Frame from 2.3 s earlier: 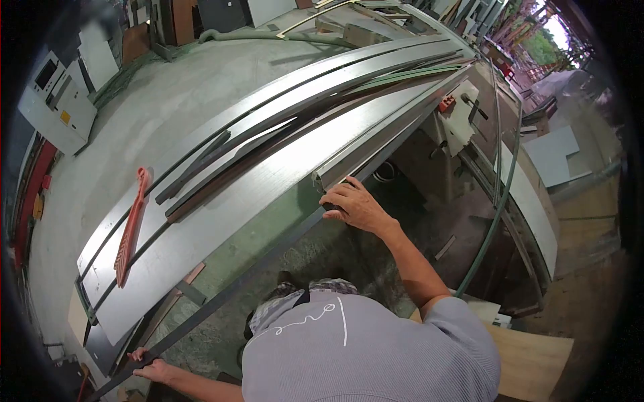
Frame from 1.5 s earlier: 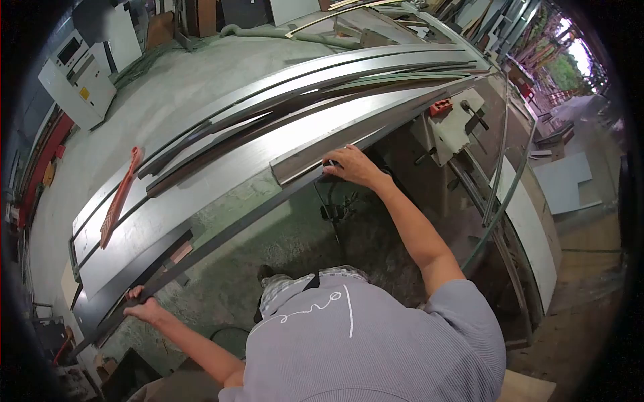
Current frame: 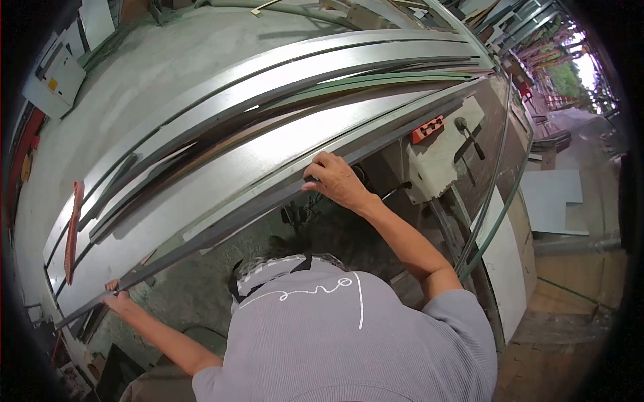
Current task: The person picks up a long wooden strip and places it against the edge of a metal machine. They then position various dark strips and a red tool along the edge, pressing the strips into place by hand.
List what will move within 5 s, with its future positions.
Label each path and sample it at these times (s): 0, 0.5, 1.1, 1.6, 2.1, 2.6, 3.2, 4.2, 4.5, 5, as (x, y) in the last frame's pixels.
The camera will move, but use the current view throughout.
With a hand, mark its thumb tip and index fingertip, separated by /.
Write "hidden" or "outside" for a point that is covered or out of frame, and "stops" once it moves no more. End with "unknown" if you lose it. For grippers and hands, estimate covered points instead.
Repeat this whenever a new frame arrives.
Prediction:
long dark gray strip: (292, 188) (309, 182) (291, 199) (285, 188) (287, 196) (270, 195) (319, 184) (380, 145) (408, 127) (432, 115)
left hand: (97, 297)/(105, 288) (113, 301)/(122, 283) (164, 292)/(175, 264) (205, 249)/(217, 229) (230, 243)/(242, 219) (151, 331)/(156, 309) (99, 333)/(100, 318) (129, 316)/(131, 300) (156, 291)/(158, 274) (223, 265)/(223, 249)
right hand: (308, 188)/(311, 175) (343, 170)/(346, 159) (406, 131)/(404, 125) (408, 116)/(406, 111) (342, 178)/(323, 162) (333, 166)/(327, 156) (349, 177)/(344, 162) (394, 139)/(393, 136) (415, 124)/(415, 121) (437, 107)/(437, 107)

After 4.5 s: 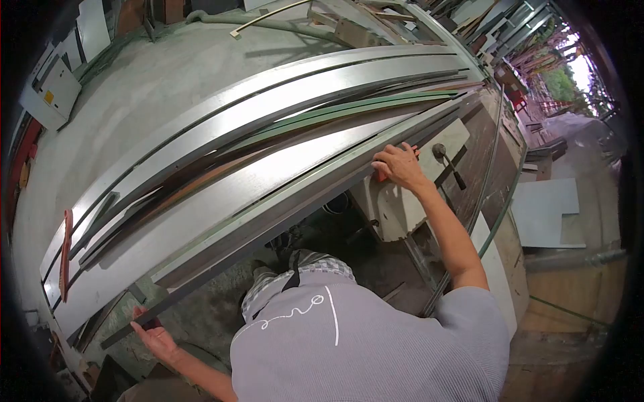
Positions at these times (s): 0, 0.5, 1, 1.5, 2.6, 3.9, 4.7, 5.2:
long dark gray strip: (360, 174) (393, 155) (421, 141) (411, 147) (354, 185) (405, 152) (441, 130) (444, 127)
left hand: (131, 324)/(133, 309) (179, 310)/(182, 294) (218, 285)/(220, 269) (237, 269)/(242, 255) (194, 287)/(194, 280) (283, 241)/(269, 234) (331, 208)/(322, 199) (332, 205)/(323, 197)
right hand: (375, 165)/(378, 160) (407, 139)/(409, 138) (424, 129)/(425, 128) (423, 118)/(423, 115) (365, 180)/(359, 170) (408, 149)/(405, 142) (415, 143)/(414, 135) (417, 139)/(415, 134)

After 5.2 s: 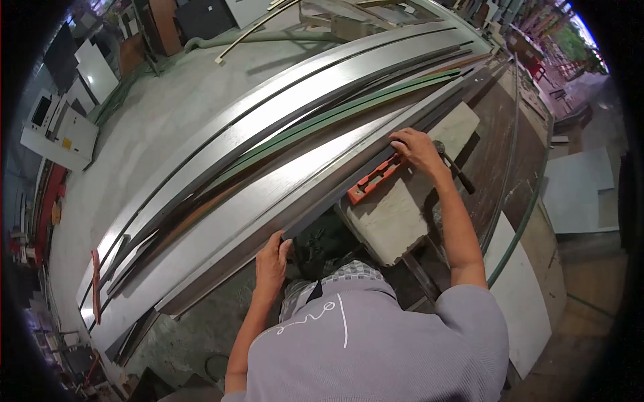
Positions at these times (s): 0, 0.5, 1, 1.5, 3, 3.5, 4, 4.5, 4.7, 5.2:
long dark gray strip: (423, 124) (443, 114) (442, 106) (445, 103) (428, 115) (394, 144) (389, 132) (294, 118) (231, 155) (125, 238)
left hand: (288, 241)/(282, 233) (288, 242)/(284, 235) (283, 246)/(281, 238) (288, 241)/(285, 232) (340, 191)/(337, 188) (366, 189)/(361, 185) (358, 158)/(354, 161) (272, 261)/(279, 248) (222, 303)/(229, 291) (155, 309)/(162, 300)
right hand: (395, 144)/(394, 137) (412, 146)/(402, 136) (407, 147)/(397, 139) (412, 143)/(403, 136) (414, 139)/(403, 130) (423, 127)/(410, 123) (433, 100)/(424, 92) (340, 109)/(329, 103) (286, 126)/(273, 121) (147, 229)/(140, 221)

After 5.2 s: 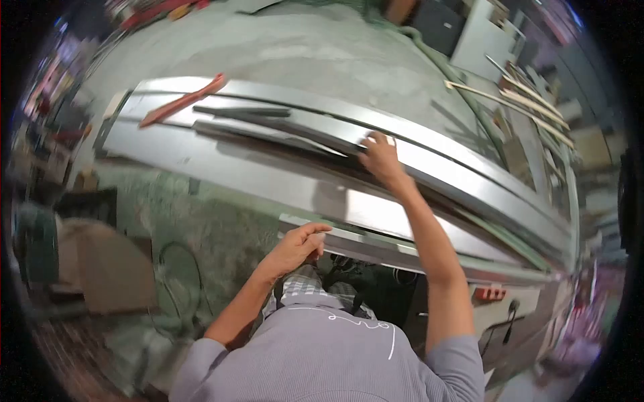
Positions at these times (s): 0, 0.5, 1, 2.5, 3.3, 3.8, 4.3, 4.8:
long dark gray strip: (423, 178) (435, 189) stops
long thin dark gray strip: (550, 332) (550, 332) (499, 365) (476, 338) (367, 327) (343, 296) (330, 293) (310, 301)
left hand: (322, 235)/(330, 231) (372, 255)/(377, 253) (405, 325)/(405, 320) (322, 362)/(341, 349) (105, 199)/(121, 185) (97, 222)/(113, 202) (136, 231)/(162, 235) (107, 226)/(121, 218)
right hand: (364, 156)/(364, 142) (462, 298)/(477, 290) (417, 401)/outside (291, 373)/(319, 355) (286, 350)/(297, 327) (374, 328)/(368, 319) (259, 299)/(246, 290) (366, 329)/(357, 320)

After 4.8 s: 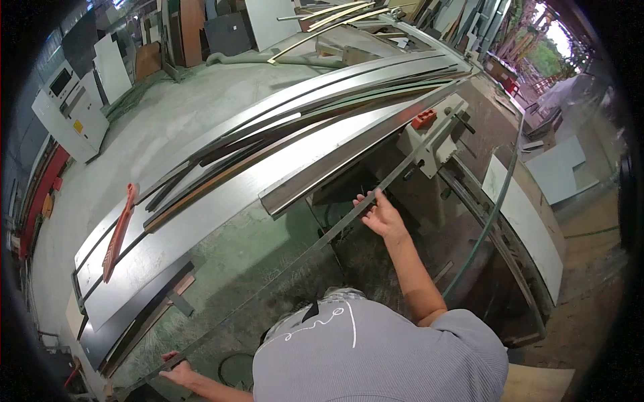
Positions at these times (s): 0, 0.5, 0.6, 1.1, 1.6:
long thin dark gray strip: (337, 229) (302, 227) (296, 229) (288, 232) (294, 207)
left hand: (158, 373)/(161, 352) (163, 356)/(167, 340) (164, 360)/(166, 348) (144, 358)/(146, 345) (123, 335)/(127, 318)
right hand: (381, 188)/(371, 194) (291, 231)/(284, 235) (284, 237)/(277, 240) (272, 242)/(264, 248) (310, 202)/(311, 181)

